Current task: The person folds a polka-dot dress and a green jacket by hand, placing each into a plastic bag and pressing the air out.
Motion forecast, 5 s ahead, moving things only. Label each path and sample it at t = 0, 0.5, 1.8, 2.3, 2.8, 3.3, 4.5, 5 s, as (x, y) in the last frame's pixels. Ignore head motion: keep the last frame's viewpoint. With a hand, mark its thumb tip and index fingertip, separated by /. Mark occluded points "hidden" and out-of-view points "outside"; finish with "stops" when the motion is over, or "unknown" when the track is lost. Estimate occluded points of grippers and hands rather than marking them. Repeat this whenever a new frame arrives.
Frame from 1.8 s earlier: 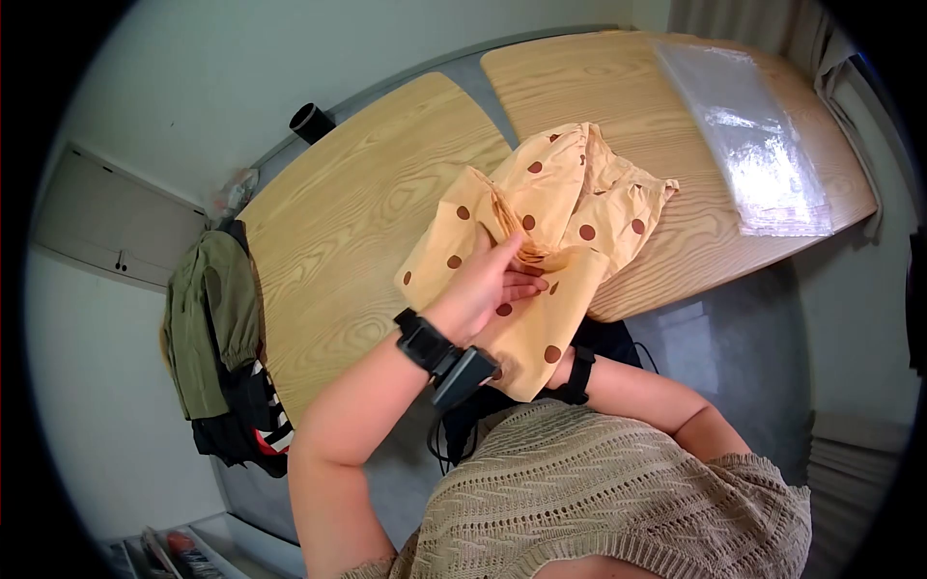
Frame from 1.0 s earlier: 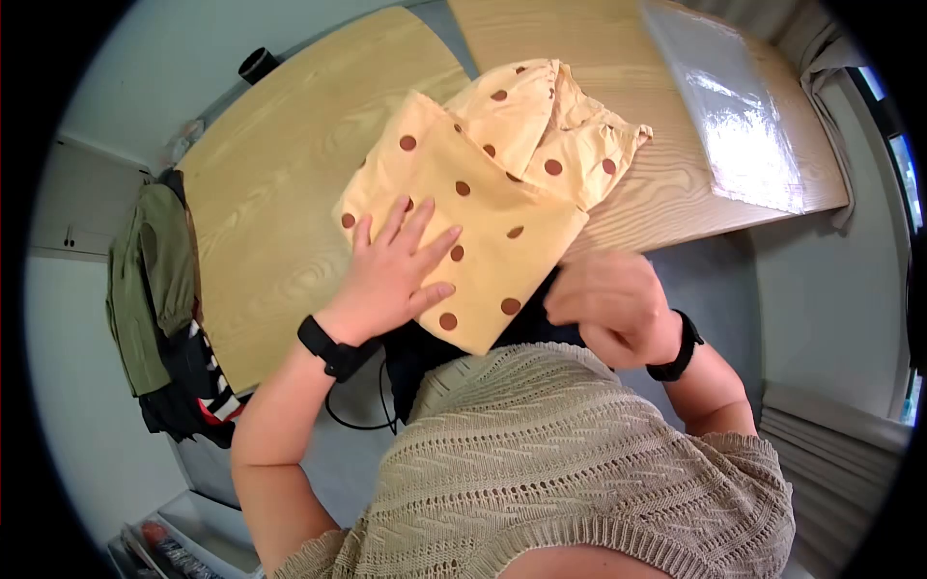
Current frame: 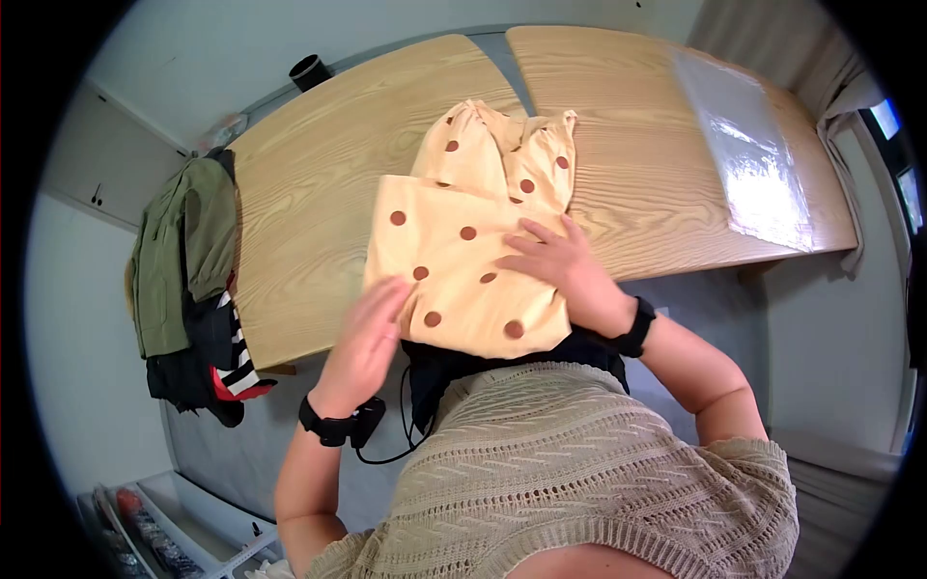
peach polka-dot dress: (475, 239) (478, 253) (480, 198) (478, 194) (479, 204) (472, 200) (470, 205) (502, 183)
left hand: (396, 327)/(406, 285) (411, 279)/(403, 217) (415, 201)/(431, 211) (407, 180)/(416, 190) (377, 245)/(393, 229) (465, 212)/(472, 160) (461, 243)/(442, 172) (455, 286)/(456, 229)
right hand: (541, 280)/(503, 257) (565, 304)/(536, 266) (552, 186)/(549, 190) (538, 161)/(537, 170) (598, 176)/(575, 178) (484, 238)/(478, 203) (484, 194)/(475, 147) (578, 233)/(577, 173)

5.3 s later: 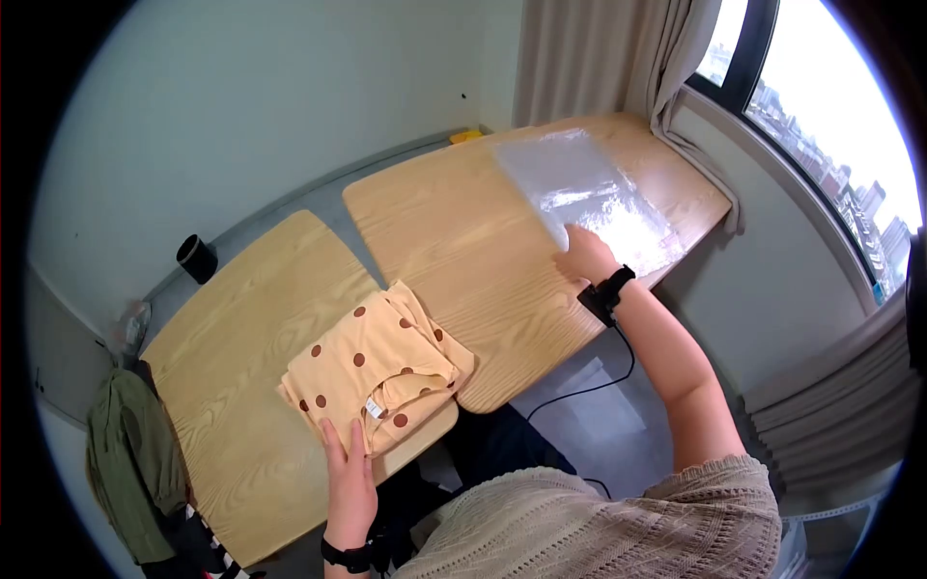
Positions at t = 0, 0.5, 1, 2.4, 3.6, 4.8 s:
peach polka-dot dress: (377, 368) (377, 368) (377, 368) (351, 372) (470, 375) (404, 472)
clear plastic bag: (587, 195) (589, 205) (525, 250) (276, 454) (292, 396) (262, 403)
left hand: (363, 460)/(355, 420) (370, 456)/(358, 414) (386, 462)/(357, 417) (247, 501)/(236, 489) (371, 482)/(349, 451) (298, 470)/(269, 433)
right hand: (554, 254)/(564, 237) (573, 242)/(583, 243) (488, 241)/(480, 218) (377, 373)/(384, 381) (539, 372)/(509, 348) (434, 419)/(404, 404)

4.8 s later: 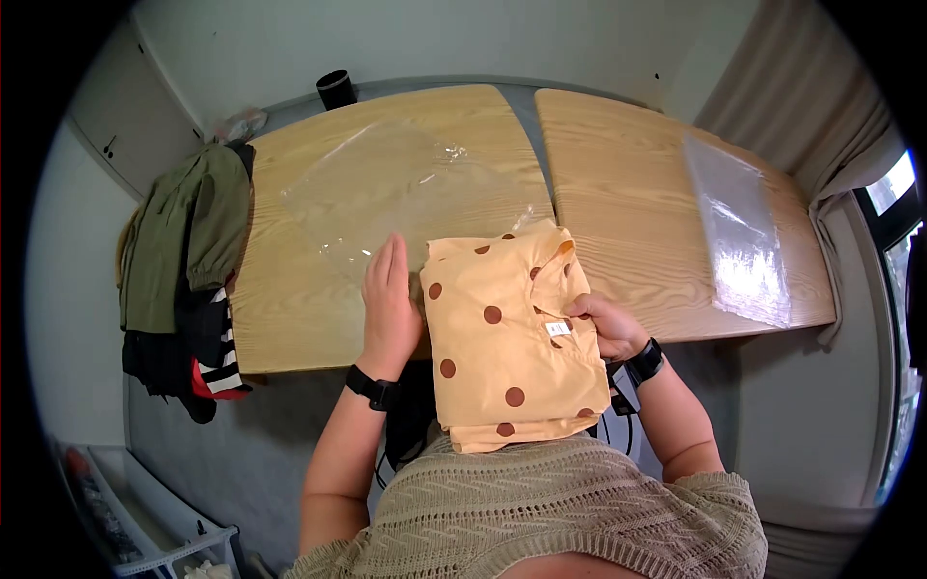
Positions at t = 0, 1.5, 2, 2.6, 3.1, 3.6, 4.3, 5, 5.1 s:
peach polka-dot dress: (513, 336) (447, 257) (441, 245) (371, 201) (355, 204) (364, 202) (476, 241) stops
clear plastic bag: (406, 206) (386, 205) (394, 195) (399, 239) (380, 255) (403, 255) (483, 302) (481, 307) (480, 309)
left hand: (398, 286)/(399, 233) (492, 392)/(506, 380) (503, 318)/(480, 290) (472, 392)/(452, 348) (440, 410)/(439, 377) (310, 256)/(321, 272) (377, 288)/(378, 286) (374, 336)/(400, 307) (383, 340)/(409, 314)
right hand: (565, 304)/(538, 279) (492, 249)/(478, 244) (477, 246)/(461, 244) (391, 205)/(386, 209) (385, 268)/(384, 270) (468, 195)/(476, 204) (607, 296)/(598, 301) (583, 317)/(559, 286) (579, 324)/(555, 294)

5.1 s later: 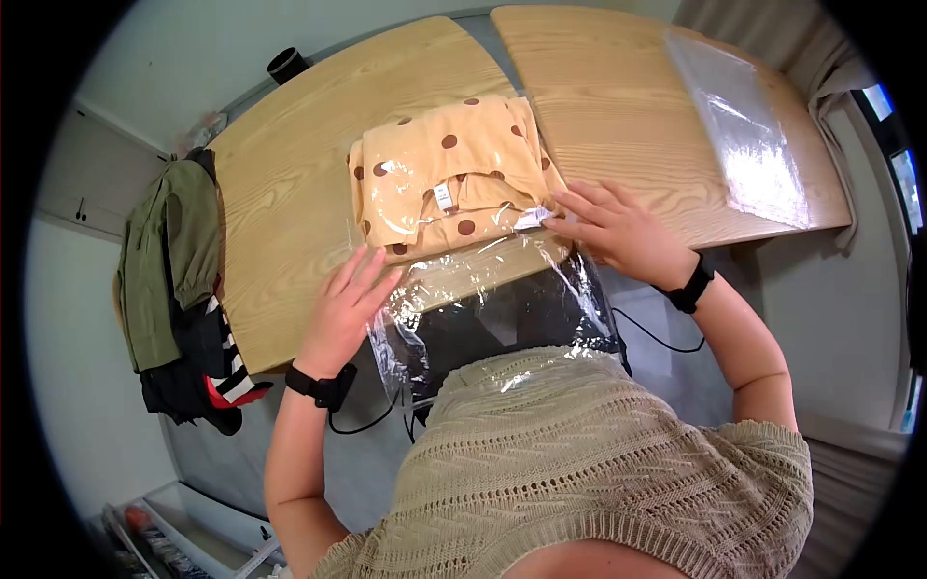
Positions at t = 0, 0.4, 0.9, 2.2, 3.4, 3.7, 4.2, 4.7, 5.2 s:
peach polka-dot dress: (449, 175) (448, 181) (437, 200) (445, 220) (415, 214) (420, 214) (422, 212) (421, 211) (416, 207)
clear plastic bag: (471, 246) (466, 252) (459, 266) (445, 216) (423, 214) (428, 215) (429, 214) (428, 211) (423, 209)
left hand: (375, 303)/(395, 268) (370, 317)/(389, 287) (364, 333)/(362, 305) (335, 270)/(355, 291) (387, 246)/(360, 204) (425, 247)/(408, 191) (432, 253)/(416, 201) (423, 255)/(409, 197) unknown
right hand: (586, 243)/(552, 213) (584, 255)/(554, 240) (582, 246)/(562, 228) (565, 190)/(558, 209) (444, 237)/(440, 182) (442, 237)/(434, 182) (445, 239)/(438, 191) (429, 256)/(422, 209) (429, 250)/(423, 205)

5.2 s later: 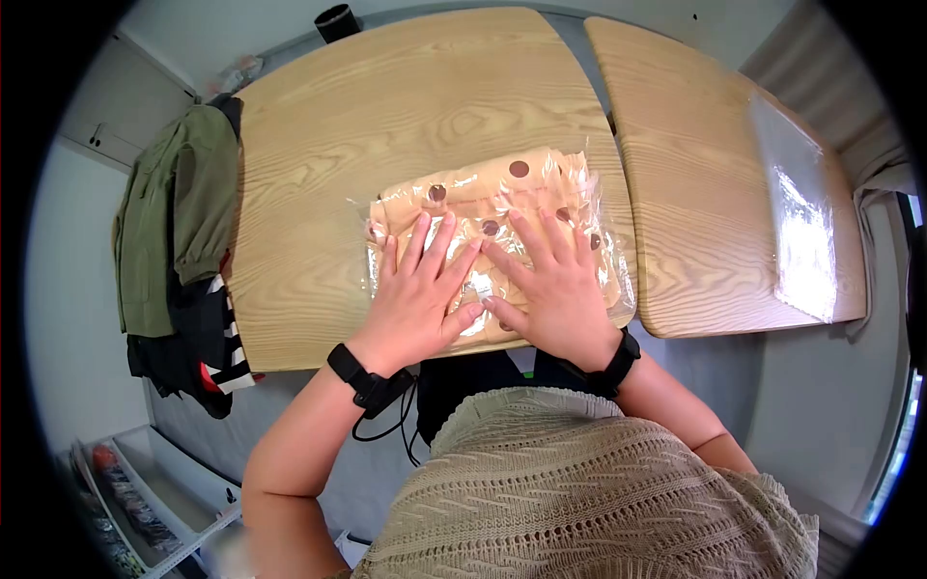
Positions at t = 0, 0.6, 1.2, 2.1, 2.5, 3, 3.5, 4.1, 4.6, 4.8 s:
peach polka-dot dress: (488, 246) (506, 274) (507, 281) (469, 274) (501, 222) (547, 286) (520, 228) (522, 247) (526, 256) (523, 246)
clear plastic bag: (492, 246) (506, 274) (511, 281) (470, 271) (502, 218) (547, 287) (520, 228) (522, 247) (526, 256) (523, 246)
right hand: (491, 294)/(493, 240) (577, 280)/(580, 234) (598, 324)/(609, 288) (568, 223)/(562, 194) (621, 211)/(617, 210) (557, 288)/(565, 238) (523, 279)/(523, 231) (524, 280)/(528, 231) (581, 310)/(592, 246) (587, 291)/(615, 230)

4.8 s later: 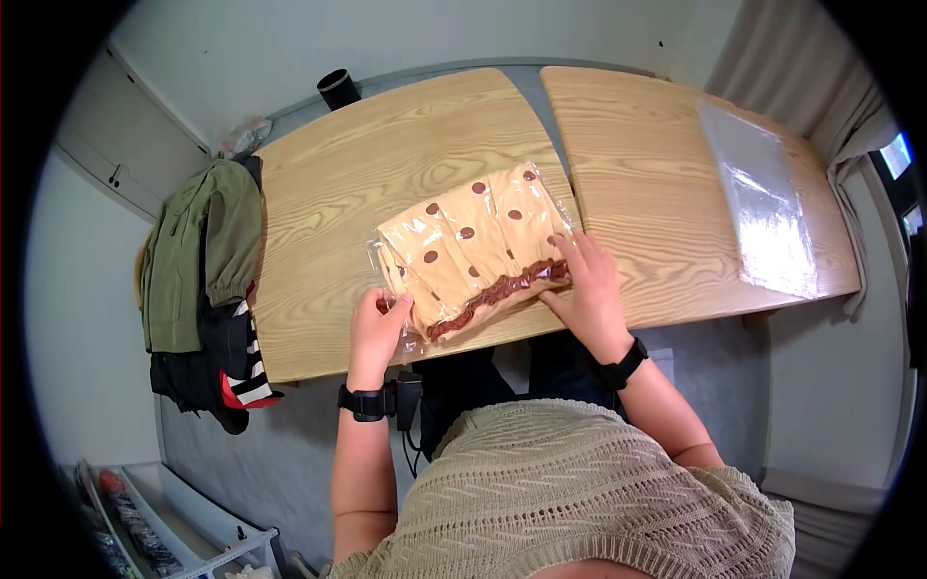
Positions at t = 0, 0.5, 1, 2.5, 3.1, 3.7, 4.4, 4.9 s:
peach polka-dot dress: (472, 250) (472, 247) (485, 238) (634, 102) (645, 105) stops
clear plastic bag: (472, 250) (473, 250) (486, 241) (636, 104) (647, 108) stops
olive green jacket: (200, 246) (200, 246) (200, 246) (200, 246) (194, 253) (195, 241) (389, 253) (414, 254)
left hand: (405, 291)/(393, 296) (405, 290)/(396, 283) (394, 290)/(393, 283) (426, 303)/(426, 299) (240, 263)/(205, 257) (296, 145)/(296, 154) (473, 369)/(485, 327) unknown
right hand: (545, 294)/(555, 237) (530, 297)/(533, 301) (519, 235)/(506, 224) (655, 112)/(648, 116) (583, 249)/(573, 233) (569, 266)/(557, 254) (585, 246)/(552, 243) (607, 255)/(589, 239)

